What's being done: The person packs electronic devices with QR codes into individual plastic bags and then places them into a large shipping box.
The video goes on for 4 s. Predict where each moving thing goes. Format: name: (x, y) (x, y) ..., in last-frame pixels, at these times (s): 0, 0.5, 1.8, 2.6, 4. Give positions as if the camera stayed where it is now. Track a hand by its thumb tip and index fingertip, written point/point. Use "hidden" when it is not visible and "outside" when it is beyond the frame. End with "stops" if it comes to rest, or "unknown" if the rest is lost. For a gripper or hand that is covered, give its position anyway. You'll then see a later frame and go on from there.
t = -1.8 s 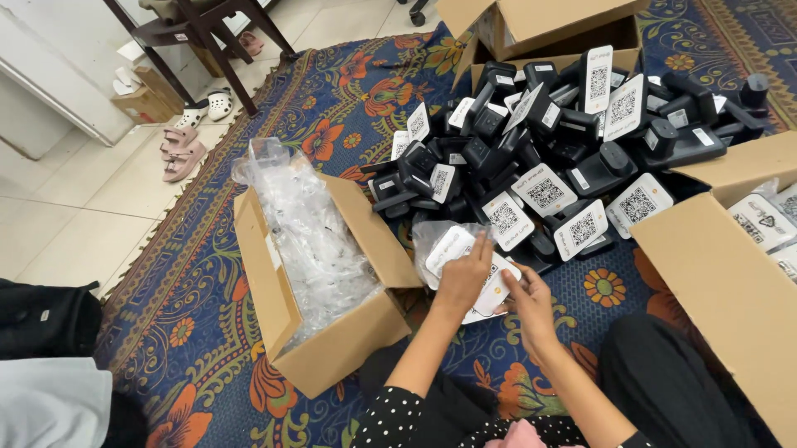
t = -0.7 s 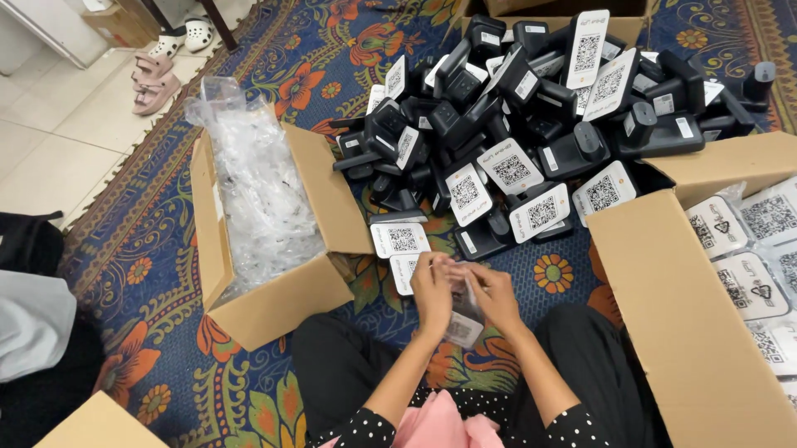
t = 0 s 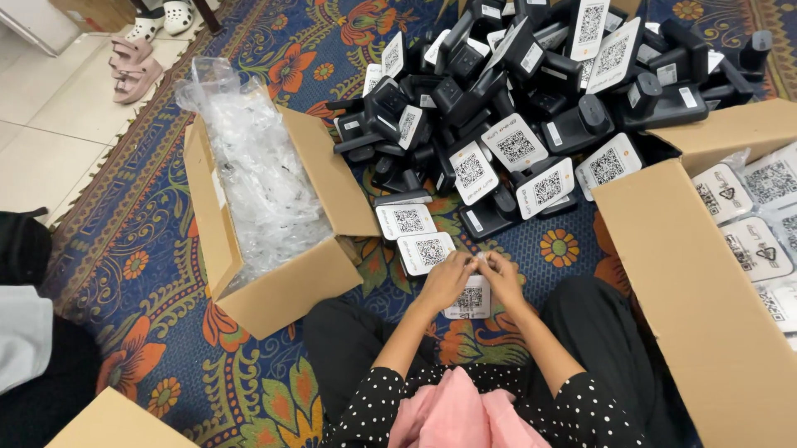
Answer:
black QR code device with white face: (467, 295) (502, 246) outside (793, 218) (774, 234)
clear plastic bag: (467, 292) (502, 246) outside (793, 218) (774, 234)
left hand: (475, 265)/(471, 259) (481, 221)/(468, 228) (760, 231)/(763, 228) (751, 206)/(741, 207) (719, 222)/(725, 191)
right hand: (476, 263)/(473, 262) (538, 236)/(543, 232) (727, 268)/outside (714, 249)/(782, 233) (721, 254)/(780, 255)

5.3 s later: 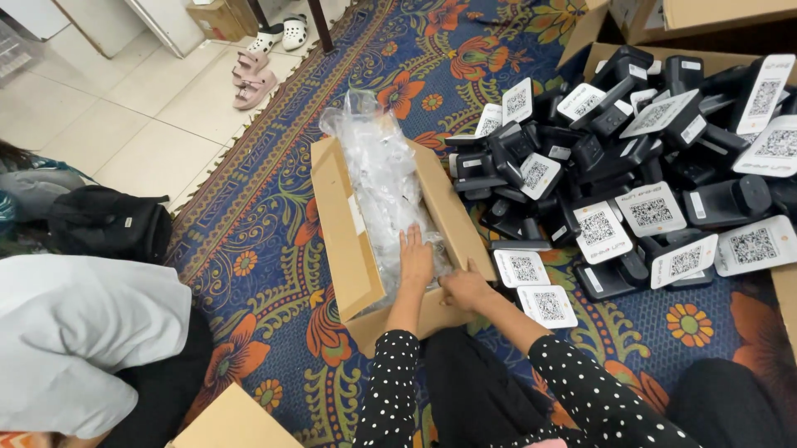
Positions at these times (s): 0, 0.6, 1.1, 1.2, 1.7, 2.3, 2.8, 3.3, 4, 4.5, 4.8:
clear plastic bag: hidden hidden (461, 199) (488, 199) (623, 211) (654, 231) (657, 238) (651, 250) (639, 232) (644, 238) (613, 240)
left hand: (428, 252)/(426, 247) (419, 251)/(415, 248) (461, 202)/(462, 182) (477, 194)/(480, 175) (565, 214)/(586, 164) (571, 227)/(591, 169) (575, 234)/(604, 170) (569, 237)/(596, 174) (557, 221)/(549, 203) (650, 271)/(657, 243) (576, 231)/(592, 222)
right hand: (446, 304)/(445, 286) (441, 310)/(438, 284) (450, 290)/(445, 264) (485, 263)/(484, 244) (723, 227)/(686, 223) (772, 254)/(731, 256) (771, 296)/(715, 262) (748, 278)/(706, 241) (735, 280)/(741, 232) (722, 247)/(669, 220) (705, 266)/(652, 251)

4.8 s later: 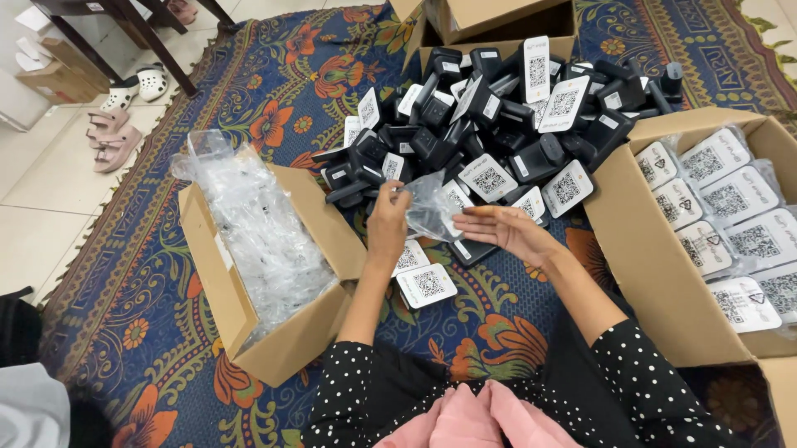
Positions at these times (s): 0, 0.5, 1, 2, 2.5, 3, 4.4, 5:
black QR code device with white face: (426, 285) (427, 291) (427, 312) (481, 245) (450, 223) (417, 264) (451, 298) (458, 290)
clear plastic bag: (432, 208) (399, 239) (403, 243) (440, 224) (451, 222) (421, 257) (451, 296) (458, 290)
left hand: (402, 209)/(410, 197) (374, 246)/(381, 250) (385, 247)/(405, 233) (433, 239)/(451, 209) (483, 279)/(500, 242) (451, 266)/(454, 232) (450, 284)/(455, 261) (458, 274)/(449, 253)
right hand: (492, 209)/(463, 208) (442, 300)/(437, 269) (451, 319)/(451, 300) (509, 244)/(506, 237) (498, 234)/(481, 232) (452, 253)/(451, 236) (456, 263)/(455, 246) (454, 256)/(461, 256)

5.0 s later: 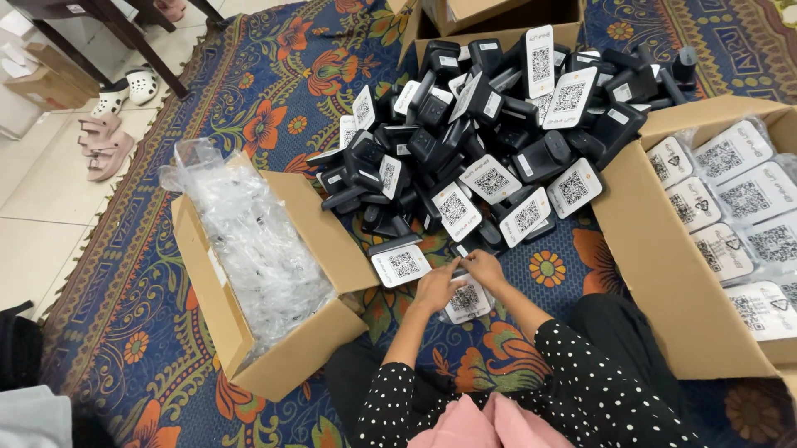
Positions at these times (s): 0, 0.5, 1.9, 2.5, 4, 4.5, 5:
black QR code device with white face: (466, 299) (526, 219) (738, 264) hidden hidden hidden hidden
clear plastic bag: (466, 299) (526, 219) (738, 264) hidden hidden hidden hidden
clear plastic bag: hidden hidden hidden hidden (296, 255) (431, 256) (431, 259)
left hand: (465, 283)/(456, 261) (490, 228)/(499, 224) (723, 261)/(726, 248) (341, 275)/(327, 258) (335, 314)/(322, 292) (387, 285)/(382, 265) (377, 303)/(368, 250)
right hand: (460, 262)/(468, 261) (533, 231)/(541, 221) (732, 281)/(782, 254) (390, 299)/(381, 259) (365, 338)/(355, 309) (489, 237)/(485, 230) (502, 236)/(496, 249)

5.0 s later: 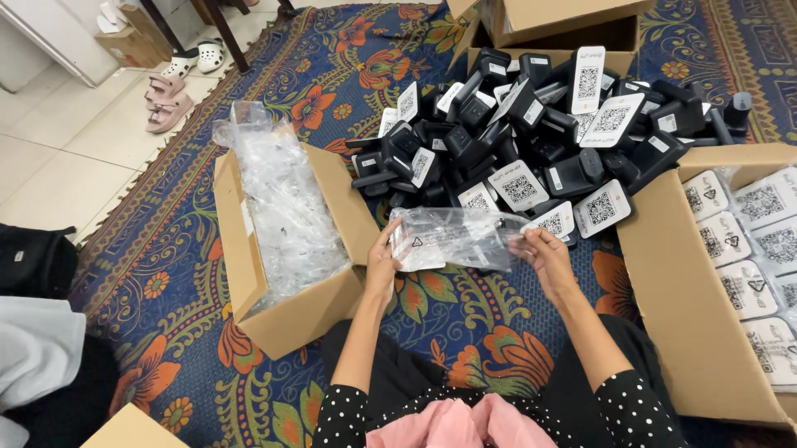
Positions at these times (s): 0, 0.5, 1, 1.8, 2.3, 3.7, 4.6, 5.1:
black QR code device with white face: (421, 253) (421, 253) (421, 253) (421, 253) (421, 253) (500, 261) (498, 267) (481, 240)
clear plastic bag: (458, 239) (471, 260) (476, 266) (426, 259) (423, 249) (424, 224) (444, 216) (463, 209)
left hand: (400, 269)/(402, 219) (412, 280)/(428, 233) (405, 280)/(426, 234) (372, 258)/(370, 230) (445, 283)/(446, 257) (416, 222)/(421, 200) (459, 261)/(483, 227) (483, 287)/(504, 259)
right hand: (530, 230)/(521, 242) (503, 271)/(484, 261) (493, 256)/(471, 251) (507, 229)/(466, 231) (494, 248)/(458, 259) (516, 270)/(514, 262) (510, 266)/(504, 258) (505, 264)/(497, 258)

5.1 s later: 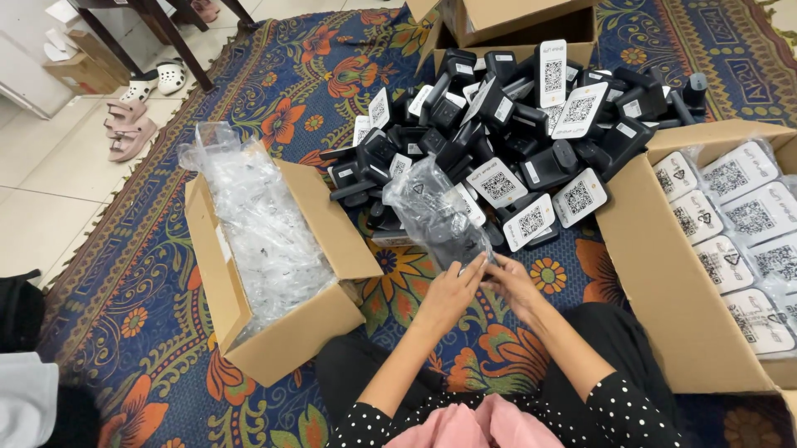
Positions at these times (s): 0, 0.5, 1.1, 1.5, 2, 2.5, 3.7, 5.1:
black QR code device with white face: (457, 243) (445, 236) (447, 297) (444, 293) (440, 289) (449, 289) (751, 160) (795, 142)
clear plastic bag: (436, 214) (454, 239) (446, 290) (443, 290) (439, 288) (448, 287) (752, 159) (794, 143)
left hand: (463, 290)/(480, 260) (485, 329)/(503, 304) (418, 270)/(432, 252) (412, 272)/(431, 262) (424, 270)/(417, 249) (441, 273)/(428, 263) (684, 181)/(682, 180) (738, 186)/(740, 157)
right hand: (483, 264)/(475, 259) (479, 256)/(477, 254) (443, 282)/(443, 282) (473, 279)/(456, 267) (420, 258)/(415, 242) (423, 252)/(424, 249) (767, 176)/outside (777, 165)/outside

